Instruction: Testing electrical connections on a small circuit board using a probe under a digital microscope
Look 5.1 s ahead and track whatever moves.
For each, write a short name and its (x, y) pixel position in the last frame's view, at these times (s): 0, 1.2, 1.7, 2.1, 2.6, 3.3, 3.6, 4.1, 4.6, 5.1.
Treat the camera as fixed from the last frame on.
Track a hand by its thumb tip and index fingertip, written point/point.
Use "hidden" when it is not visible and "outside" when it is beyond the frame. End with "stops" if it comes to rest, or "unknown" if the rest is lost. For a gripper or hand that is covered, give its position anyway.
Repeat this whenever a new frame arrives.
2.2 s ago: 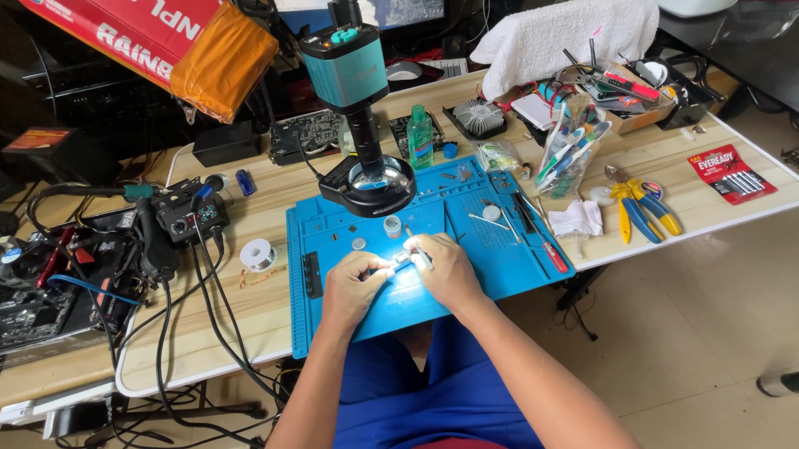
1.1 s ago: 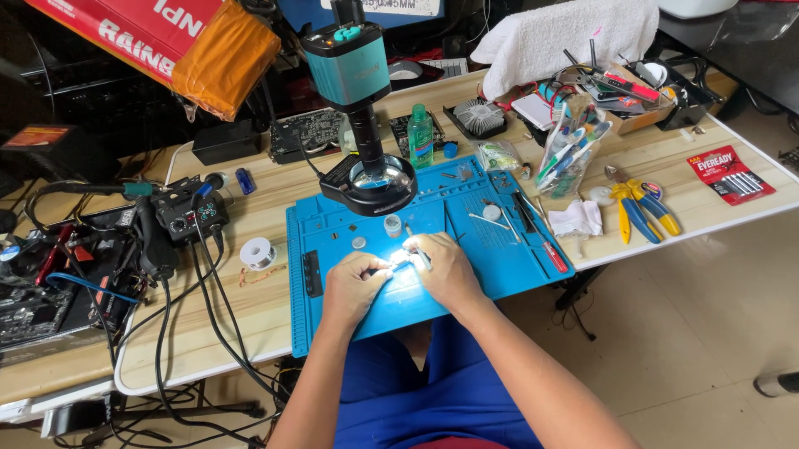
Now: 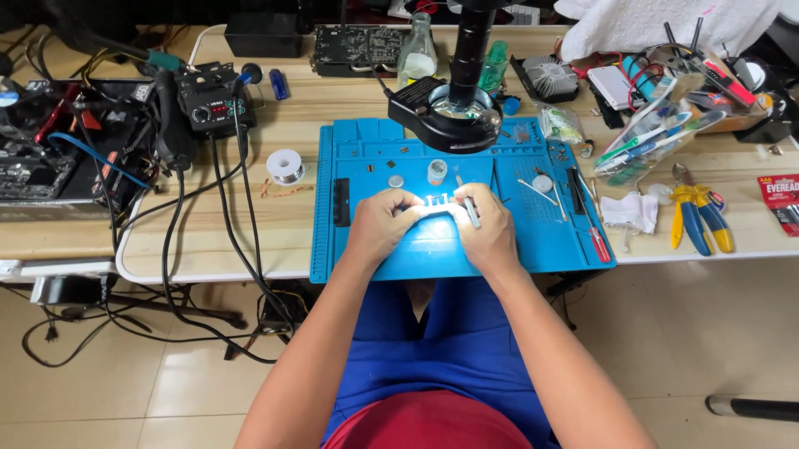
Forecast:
left hand: (419, 207)/(423, 203) (417, 211)/(421, 202) (415, 212)/(419, 202) (415, 213)/(419, 203) (419, 211)/(422, 205) (423, 220)/(423, 211) (424, 224)/(424, 215) stops
right hand: (451, 206)/(458, 193) (452, 206)/(458, 197) (452, 207)/(457, 197) (452, 208)/(458, 197) (450, 206)/(457, 197) (453, 213)/(456, 206) stops

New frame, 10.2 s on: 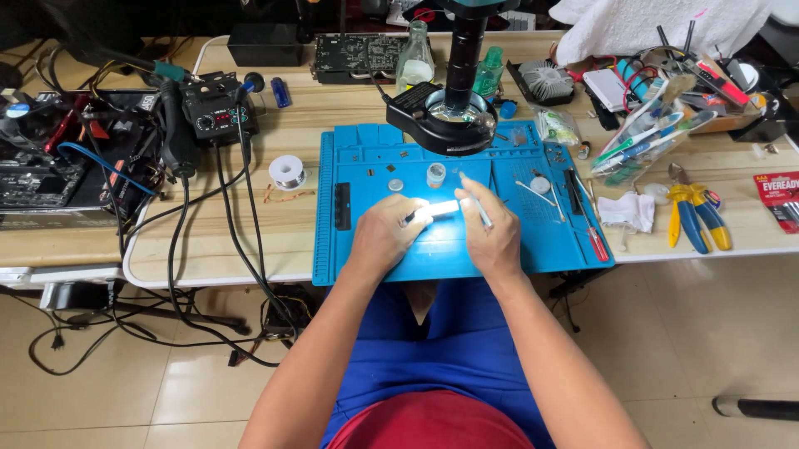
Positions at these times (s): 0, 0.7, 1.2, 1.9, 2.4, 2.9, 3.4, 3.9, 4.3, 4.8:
silver precision knife: (477, 203) (487, 231) (479, 229) (482, 232) (508, 229) (527, 208) hidden hidden hidden (523, 203)
black tweezers: (493, 180) (493, 180) (493, 180) (493, 180) (493, 180) (493, 180) (493, 180) (501, 175) (504, 181) (505, 206)
left hand: (428, 218)/(426, 206) (419, 211)/(409, 227) (421, 210)/(412, 222) (427, 213)/(424, 220) (427, 207)/(426, 208) (420, 212)/(421, 207) (425, 212)/(427, 209) (434, 210)/(435, 205) (428, 211)/(425, 210) (425, 210)/(427, 207)
right hand: (465, 199)/(461, 182) (466, 220)/(456, 215) (462, 221)/(455, 214) (466, 224)/(461, 218) (488, 211)/(483, 204) (540, 204)/(520, 181) (477, 204)/(501, 196) (504, 204)/(507, 198) (504, 209)/(503, 206) (487, 221)/(484, 210)

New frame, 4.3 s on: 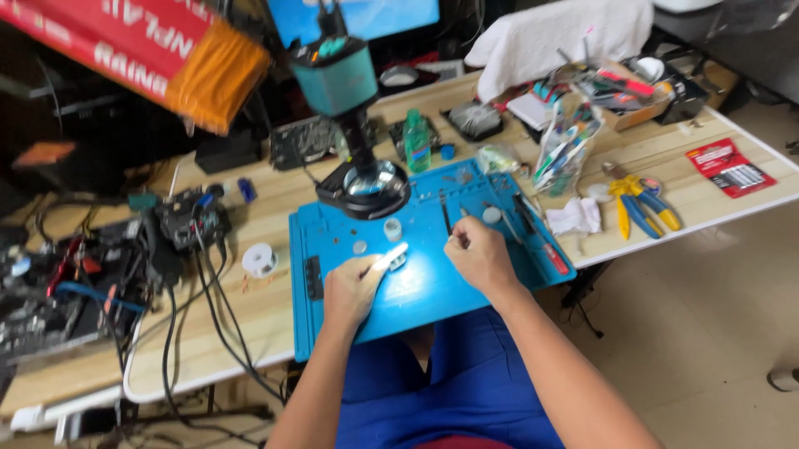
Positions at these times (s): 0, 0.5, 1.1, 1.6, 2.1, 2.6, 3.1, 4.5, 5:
black tweezers: (447, 220) (446, 244) (436, 253) (433, 256) (427, 248) (420, 243) stops
left hand: (385, 264)/(384, 263) (382, 263)/(385, 260) (382, 266)/(386, 267) (384, 266)/(387, 268) (383, 269)/(386, 273) (385, 269)/(384, 281) (385, 269)/(382, 284) (386, 269)/(385, 276) (387, 269)/(385, 278)
right hand: (454, 244)/(454, 241) (435, 261)/(431, 251) (424, 266)/(422, 259) (424, 268)/(419, 261) (421, 261)/(416, 255) (419, 257)/(411, 250) (417, 255)/(410, 255) stops

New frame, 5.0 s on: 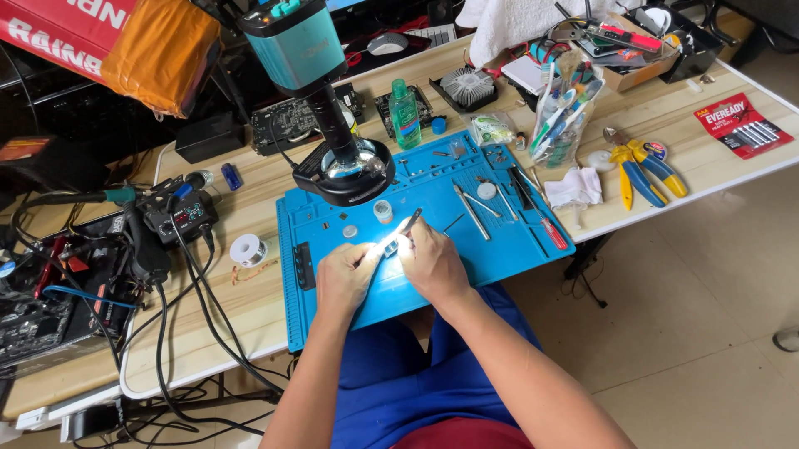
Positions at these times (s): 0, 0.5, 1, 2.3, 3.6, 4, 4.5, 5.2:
black tweezers: (409, 224) (408, 225) (412, 226) (394, 248) (404, 253) (419, 228) (453, 204) (430, 200)
right hand: (406, 235)/(404, 237) (406, 237)/(405, 238) (409, 236)/(406, 236) (398, 248)/(403, 264) (402, 246)/(401, 251) (412, 240)/(408, 232) (433, 218)/(433, 216) (407, 252)/(410, 244)

